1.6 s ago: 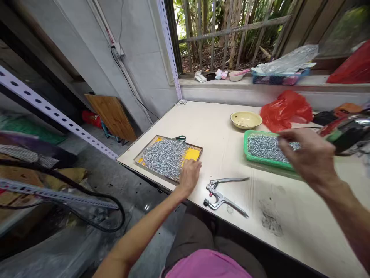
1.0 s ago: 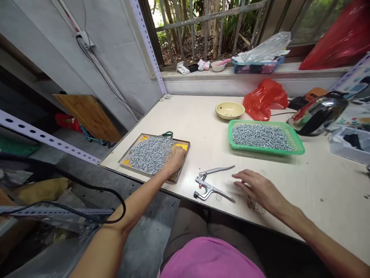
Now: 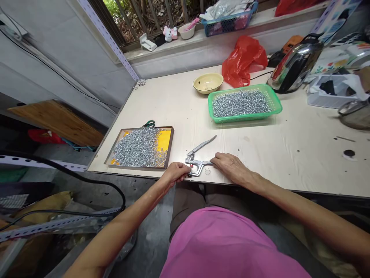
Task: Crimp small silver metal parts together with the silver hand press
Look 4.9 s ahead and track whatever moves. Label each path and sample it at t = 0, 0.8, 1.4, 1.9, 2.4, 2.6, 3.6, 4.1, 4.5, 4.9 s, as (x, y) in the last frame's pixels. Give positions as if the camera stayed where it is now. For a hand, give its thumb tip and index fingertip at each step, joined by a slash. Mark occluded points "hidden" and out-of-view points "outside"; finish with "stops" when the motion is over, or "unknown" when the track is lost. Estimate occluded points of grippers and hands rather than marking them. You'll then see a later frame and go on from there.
silver hand press: (200, 163) (200, 165) (200, 164) (207, 160) (208, 159) (208, 159) (200, 154) (198, 166) (198, 166) (200, 164)
left hand: (192, 169)/(189, 172) (195, 173)/(189, 177) (193, 168)/(191, 168) (209, 166)/(209, 149) (209, 160)/(205, 158) (209, 161)/(206, 154) (224, 181)/(224, 172) (156, 136)/(159, 138) (159, 135)/(162, 136) (191, 165)/(190, 168)
right hand: (215, 164)/(216, 167) (210, 171)/(201, 146) (210, 167)/(204, 154) (217, 167)/(215, 154) (214, 158)/(215, 158) (214, 159)/(213, 154) (176, 169)/(178, 170) (242, 104)/(239, 99) (213, 159)/(211, 160) (213, 166)/(215, 169)

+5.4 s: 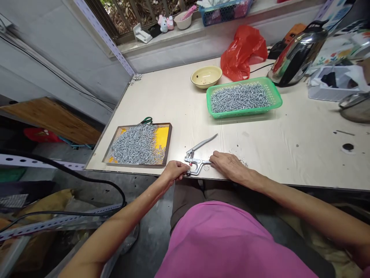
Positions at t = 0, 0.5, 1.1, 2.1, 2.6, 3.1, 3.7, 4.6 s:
silver hand press: (199, 161) (199, 162) (206, 159) (194, 156) (199, 160) (197, 151) (196, 166) (196, 166)
left hand: (192, 167)/(188, 171) (193, 168)/(189, 173) (205, 165)/(206, 150) (212, 163)/(214, 157) (216, 172)/(217, 169) (157, 147)/(158, 150) (155, 147)/(158, 148) (181, 143)/(179, 146)
right hand: (213, 163)/(214, 165) (210, 167)/(204, 143) (211, 165)/(210, 152) (211, 143)/(211, 143) (189, 161)/(191, 162) (188, 166)/(188, 167) (236, 100)/(233, 95) (183, 146)/(174, 143)

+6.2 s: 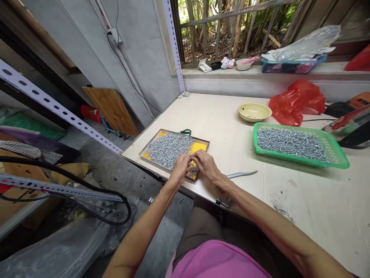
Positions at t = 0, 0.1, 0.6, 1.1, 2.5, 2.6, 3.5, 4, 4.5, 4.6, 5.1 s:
silver hand press: (228, 193) (228, 193) (228, 193) (228, 193) (234, 191) (233, 190) (237, 189) (243, 187) (243, 184) (241, 183) (229, 182)
left hand: (191, 157)/(190, 161) (193, 160)/(190, 162) (188, 156)/(189, 158) (216, 178)/(220, 177) (230, 197)/(224, 197) (228, 196)/(223, 197) (237, 196)/(237, 183) (245, 192)/(244, 181) (245, 189)/(244, 178) (245, 190)/(250, 179) (265, 216)/(263, 202)
right hand: (192, 158)/(190, 160) (192, 161)/(191, 164) (193, 155)/(190, 158) (221, 174)/(216, 172) (254, 204)/(250, 192) (249, 201)/(249, 179) (250, 196)/(243, 179) (253, 193)/(254, 186) (251, 189)/(251, 181) (250, 190)/(250, 178) (245, 169)/(244, 170)

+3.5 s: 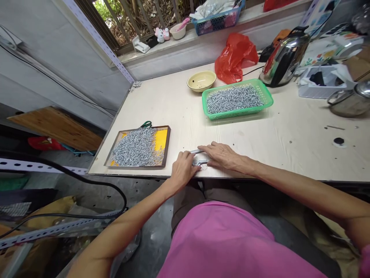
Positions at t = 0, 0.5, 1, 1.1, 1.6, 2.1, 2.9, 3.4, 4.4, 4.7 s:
silver hand press: (199, 161) (204, 156) (204, 154) (201, 154) (191, 158) (190, 158) (190, 160) (193, 159) stops
left hand: (198, 166)/(196, 156) (205, 161)/(203, 151) (204, 158)/(202, 149) (204, 158)/(205, 148) (219, 173)/(217, 162) (218, 176)/(218, 168) (155, 149)/(159, 150) (187, 159)/(186, 162) (187, 167)/(185, 172) (181, 163)/(180, 165)
right hand: (208, 162)/(199, 150) (210, 158)/(210, 152) (208, 156)/(208, 149) (207, 157)/(207, 147) (200, 141)/(200, 142) (173, 164)/(174, 167) (205, 150)/(198, 146) (205, 163)/(203, 161) (202, 165)/(199, 145) (202, 164)/(202, 150)

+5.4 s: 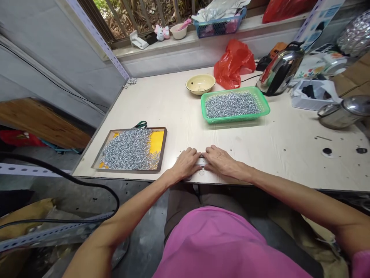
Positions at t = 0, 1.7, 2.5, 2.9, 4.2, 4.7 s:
silver hand press: (200, 161) (192, 161) (193, 165) (192, 165) (194, 162) (195, 162)
left hand: (201, 167)/(201, 158) (213, 174)/(212, 163) (155, 154)/(156, 155) (153, 152)/(155, 154) (175, 169)/(178, 171) (189, 166)/(183, 169)
right hand: (206, 166)/(205, 160) (168, 167)/(167, 168) (209, 148)/(204, 145) (203, 164)/(201, 164) (210, 167)/(206, 165) (211, 165)/(207, 164)

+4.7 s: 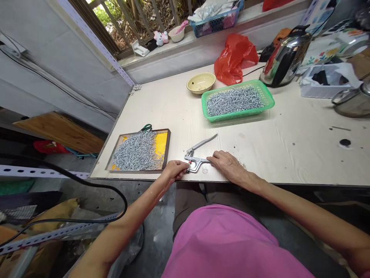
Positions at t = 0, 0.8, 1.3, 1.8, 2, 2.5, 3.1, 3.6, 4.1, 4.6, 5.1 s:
silver hand press: (198, 161) (198, 163) (198, 163) (207, 157) (207, 159) (197, 159) (197, 164) stops
left hand: (192, 165)/(186, 168) (193, 171)/(189, 174) (194, 168)/(191, 168) (207, 164)/(207, 152) (207, 161)/(206, 157) (212, 168)/(214, 158) (220, 177)/(219, 167) (158, 155)/(163, 154) (163, 153)/(165, 155) (188, 166)/(186, 170) (189, 169)/(186, 172)
right hand: (214, 163)/(210, 162) (210, 166)/(203, 144) (210, 164)/(210, 154) (213, 163)/(213, 155) (211, 160)/(212, 158) (210, 150)/(213, 148) (188, 169)/(190, 169) (210, 99)/(207, 99) (208, 163)/(206, 162) (213, 164)/(210, 166) (211, 165)/(210, 165)

